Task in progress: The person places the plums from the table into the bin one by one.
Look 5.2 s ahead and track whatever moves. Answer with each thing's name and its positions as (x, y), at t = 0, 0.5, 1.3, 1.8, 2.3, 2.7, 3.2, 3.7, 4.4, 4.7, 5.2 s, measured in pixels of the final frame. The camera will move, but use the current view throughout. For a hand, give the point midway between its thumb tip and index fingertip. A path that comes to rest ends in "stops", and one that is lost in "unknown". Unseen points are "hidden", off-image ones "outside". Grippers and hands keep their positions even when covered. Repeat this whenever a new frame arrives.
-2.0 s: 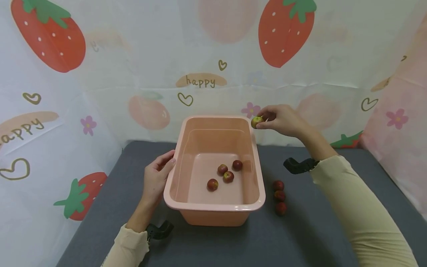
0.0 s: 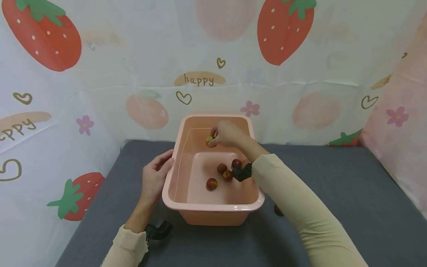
yellow-green and red plum: (211, 141) (211, 150) (217, 162) stops
right hand: (208, 144) (208, 151) (209, 155) (209, 144) (234, 125) (254, 135) (273, 159) (278, 179) (274, 198) (272, 201) (270, 203)

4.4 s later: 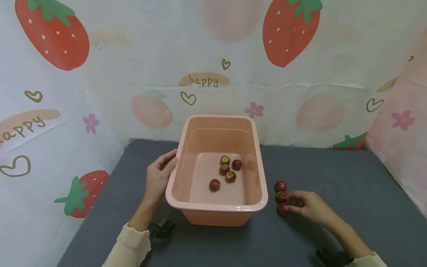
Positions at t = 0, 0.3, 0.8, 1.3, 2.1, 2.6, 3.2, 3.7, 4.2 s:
dark red plum: (283, 210) (282, 210) (281, 210) (283, 204) (284, 199) (288, 190) (288, 166) (287, 156) (284, 148)
right hand: (276, 200) (275, 203) (272, 205) (275, 198) (276, 192) (279, 184) (280, 163) (278, 153) (276, 147)

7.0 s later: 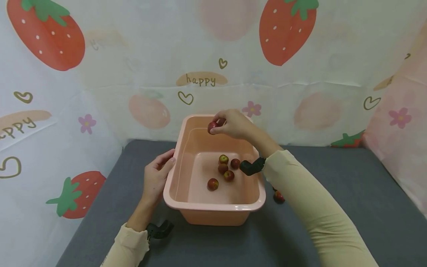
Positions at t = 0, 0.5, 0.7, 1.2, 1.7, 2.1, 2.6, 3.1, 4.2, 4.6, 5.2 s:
dark red plum: (213, 128) (211, 134) (209, 138) (209, 143) (211, 148) (215, 174) stops
right hand: (208, 130) (205, 138) (204, 140) (205, 147) (207, 152) (209, 152) (206, 141) (216, 125) (265, 148) (275, 166) (274, 187)

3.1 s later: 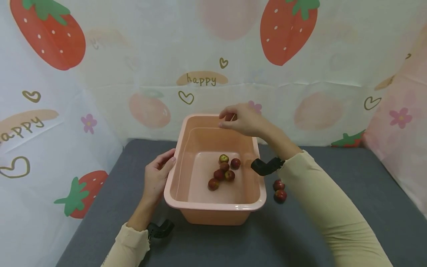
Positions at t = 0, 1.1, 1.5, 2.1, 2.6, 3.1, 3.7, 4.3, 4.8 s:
dark red plum: (280, 196) (280, 196) (280, 196) (280, 195) (277, 195) (276, 199) (276, 200) (280, 191) (285, 182)
right hand: (216, 125) (265, 148) (274, 166) (274, 187) (272, 191) (269, 193) (270, 194) (272, 187) (278, 178)

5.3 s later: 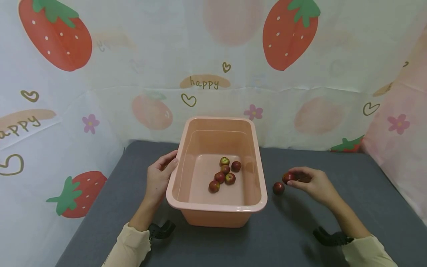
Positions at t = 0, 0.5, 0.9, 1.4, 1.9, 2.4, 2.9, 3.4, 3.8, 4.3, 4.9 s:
dark red plum: (288, 179) (289, 168) (287, 158) (279, 144) (268, 131) (256, 123) (243, 121) (229, 124) (224, 126) (218, 135) (216, 144)
right hand: (280, 174) (281, 165) (280, 155) (272, 143) (260, 131) (249, 124) (236, 122) (223, 124) (217, 127) (210, 137) (210, 146)

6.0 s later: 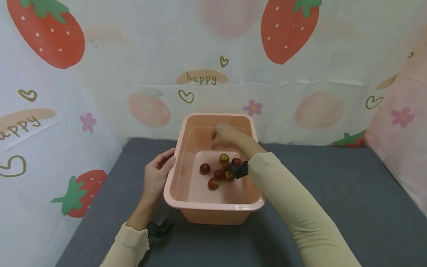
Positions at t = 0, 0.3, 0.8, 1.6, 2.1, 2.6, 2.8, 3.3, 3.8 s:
right hand: (210, 144) (212, 138) (219, 129) (253, 132) (272, 146) (275, 161) (274, 166) (271, 175) (271, 180)

